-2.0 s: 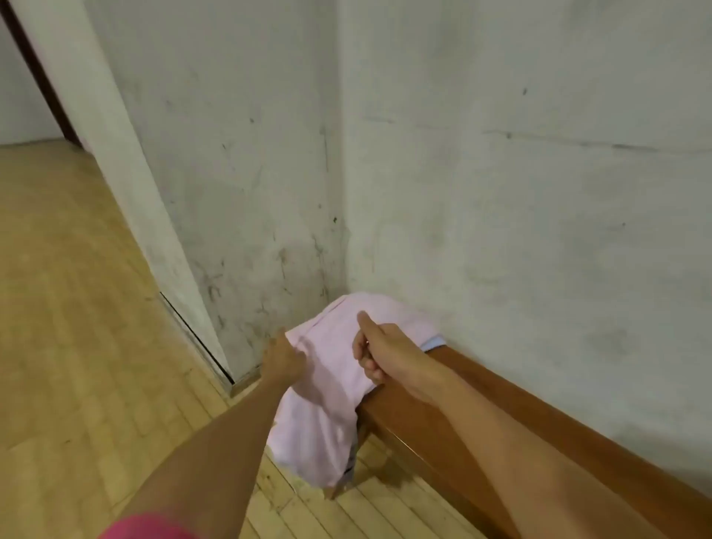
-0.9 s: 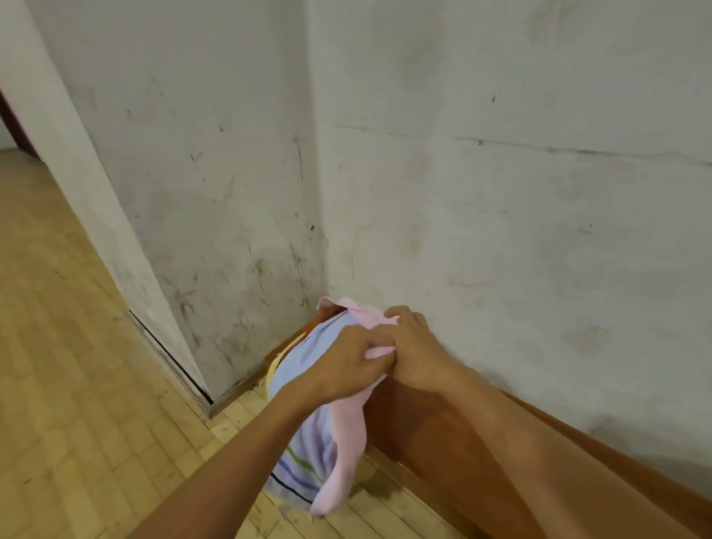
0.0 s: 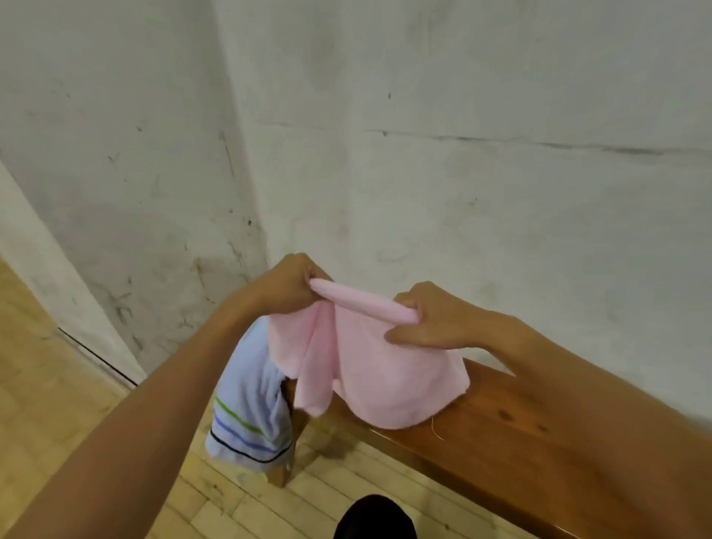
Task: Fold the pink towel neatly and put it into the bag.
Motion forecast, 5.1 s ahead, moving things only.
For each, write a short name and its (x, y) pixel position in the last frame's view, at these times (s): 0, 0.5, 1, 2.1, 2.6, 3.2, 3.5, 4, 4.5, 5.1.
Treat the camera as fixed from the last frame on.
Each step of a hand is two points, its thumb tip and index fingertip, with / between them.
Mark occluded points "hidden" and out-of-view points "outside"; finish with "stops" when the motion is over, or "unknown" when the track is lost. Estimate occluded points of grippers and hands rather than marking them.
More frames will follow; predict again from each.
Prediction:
pink towel: (365, 353) (435, 320) (485, 334) (456, 413) (443, 406) (443, 414) stops
left hand: (315, 293)/(334, 294) (337, 258)/(355, 262) (382, 292)/(375, 285) (364, 423)/(351, 416) (378, 387)/(348, 360) (499, 443)/(477, 395) (504, 438)/(478, 390) (466, 402)/(438, 363) (504, 427)/(477, 378) (498, 450)/(471, 383)
right hand: (386, 336)/(416, 327) (516, 301)/(532, 298) (604, 315)/(615, 321) (551, 512)/(545, 485) (499, 481)/(496, 442) (633, 514)/(625, 498) (645, 532)/(646, 513) outside/(614, 465) (600, 486)/(624, 456) (593, 454)/(644, 434)

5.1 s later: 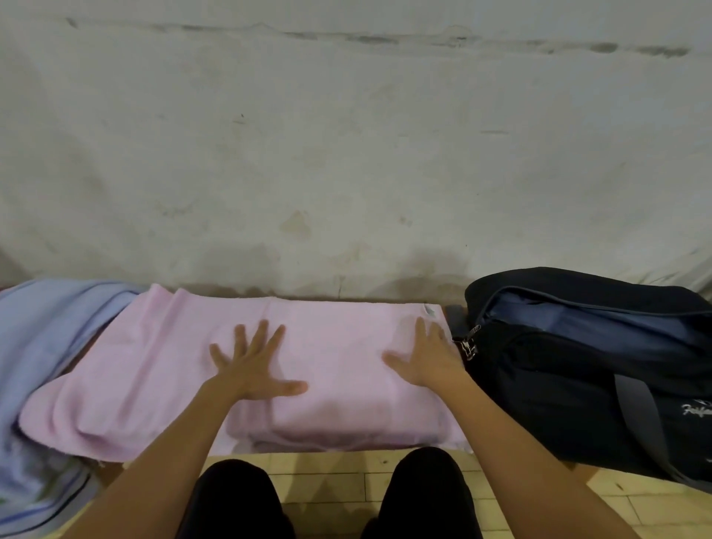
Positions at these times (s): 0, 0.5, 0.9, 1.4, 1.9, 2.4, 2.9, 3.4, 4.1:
pink towel: (250, 376) (254, 372) (253, 372) (273, 372) (294, 375) (278, 370) stops
light blue striped towel: (33, 356) (33, 356) (33, 356) (33, 356) (33, 356) outside outside outside outside
left hand: (307, 385)/(280, 326) (325, 375)/(297, 318) (320, 379)/(294, 319) (293, 339)/(263, 305) (230, 346)/(217, 325) (78, 351)/(48, 319) (53, 337)/(39, 321) (35, 342)/(17, 321) (146, 355)/(130, 326)
right hand: (385, 351)/(422, 316) (405, 336)/(441, 316) (401, 333)/(439, 318) (339, 320)/(356, 298) (248, 342)/(272, 315) (212, 355)/(235, 321) (208, 358)/(229, 321) stops

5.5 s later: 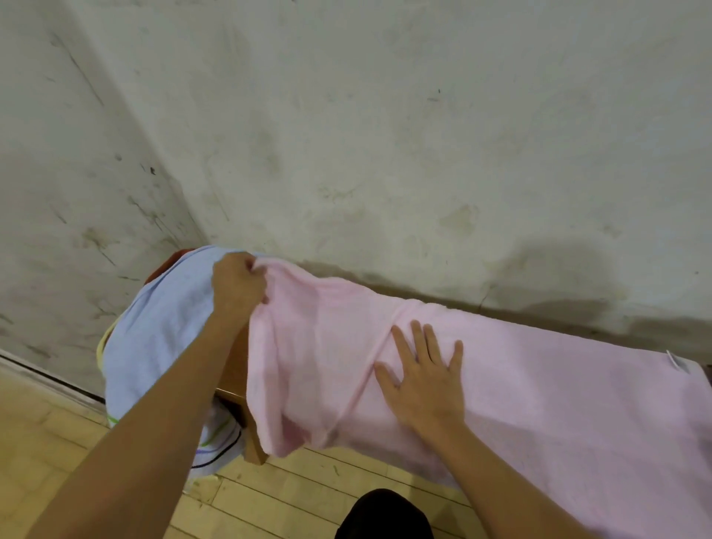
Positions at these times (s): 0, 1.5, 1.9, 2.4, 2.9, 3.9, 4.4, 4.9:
pink towel: (467, 395) (458, 399) (458, 401) (448, 399) (437, 390) (441, 399) (444, 398) (448, 397)
left hand: (254, 268)/(261, 275) (222, 363)/(228, 344) (273, 373)/(259, 337) (243, 356)/(218, 335) (359, 335)/(342, 303) (389, 348)/(364, 316) (289, 354)/(264, 336) (226, 371)/(213, 366)
right hand: (381, 361)/(399, 323) (410, 371)/(434, 334) (406, 371)/(431, 333) (381, 354)/(402, 320) (575, 364)/(600, 338) (642, 363)/(684, 352) (593, 353)/(625, 345) (445, 355)/(438, 347)

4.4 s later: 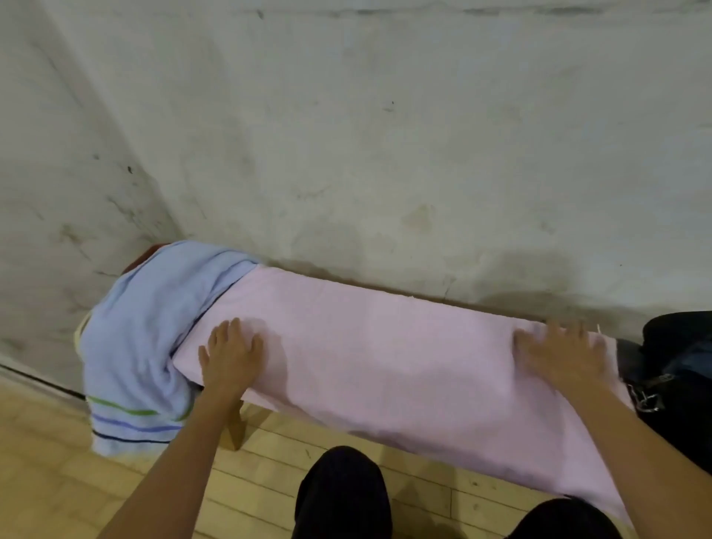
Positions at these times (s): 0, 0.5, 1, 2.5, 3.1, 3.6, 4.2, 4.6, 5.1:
pink towel: (395, 372) (401, 374) (408, 375) (448, 391) (482, 396) (426, 361) (453, 370) (441, 368) (448, 377)
left hand: (256, 336)/(234, 321) (198, 353)/(186, 349) (231, 323)/(221, 338) (467, 353)/(464, 380) (547, 425)/(513, 394) (394, 348)/(388, 332) (435, 409)/(413, 391) (367, 377)/(379, 372) (349, 399)/(361, 396)
right hand: (521, 331)/(550, 325) (394, 333)/(389, 327) (372, 323)/(360, 321) (441, 281)/(454, 290) (549, 335)/(558, 329) (506, 348)/(512, 359) (572, 369)/(566, 362) (541, 388)/(541, 375) (572, 409)/(556, 409)

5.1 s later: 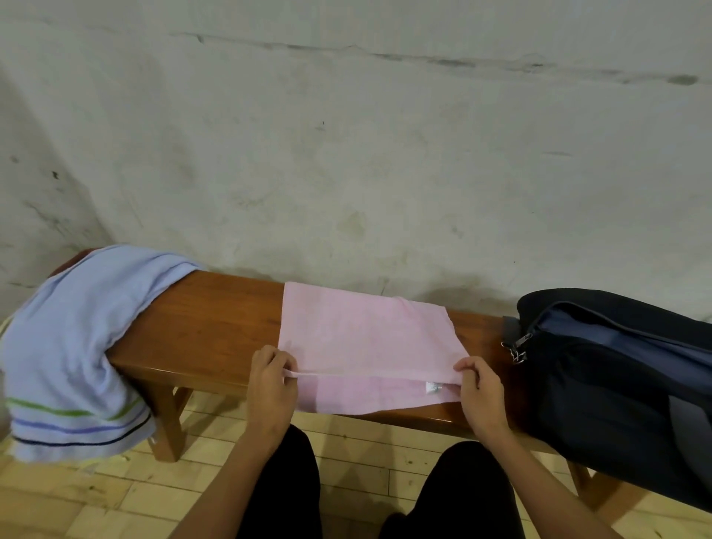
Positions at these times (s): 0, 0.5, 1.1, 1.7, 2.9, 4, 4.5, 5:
pink towel: (369, 350) (375, 353) (378, 356) (375, 360) (371, 364) (366, 368) (363, 375) (363, 378)
left hand: (285, 377)/(295, 371) (341, 418)/(327, 384) (294, 399)/(295, 396) (296, 388)/(287, 394) (278, 423)/(281, 416) (288, 378)/(279, 389) (272, 404)/(272, 411) (261, 431)/(260, 440)
right hand: (465, 367)/(453, 368) (473, 375)/(464, 376) (484, 381)/(474, 381) (471, 387)/(475, 372) (472, 412)/(469, 413) (472, 381)/(465, 380) (463, 430)/(458, 435) (462, 439)/(456, 443)

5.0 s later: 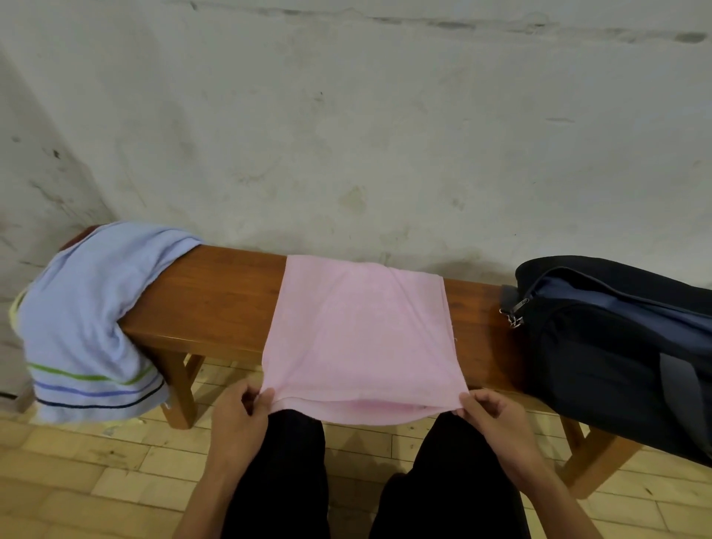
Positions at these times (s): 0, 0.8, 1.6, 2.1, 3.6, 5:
pink towel: (364, 340) (364, 341) (361, 344) (362, 341) (375, 262) (383, 341)
left hand: (268, 389)/(267, 398) (272, 399)/(274, 400) (259, 421)/(266, 407) (256, 413)/(264, 402) (258, 183)/(264, 195) (277, 314)/(282, 326)
right hand: (458, 395)/(453, 399) (468, 404)/(467, 398) (466, 424)/(463, 404) (473, 419)/(470, 408) (503, 193)/(505, 193) (485, 346)/(482, 352)

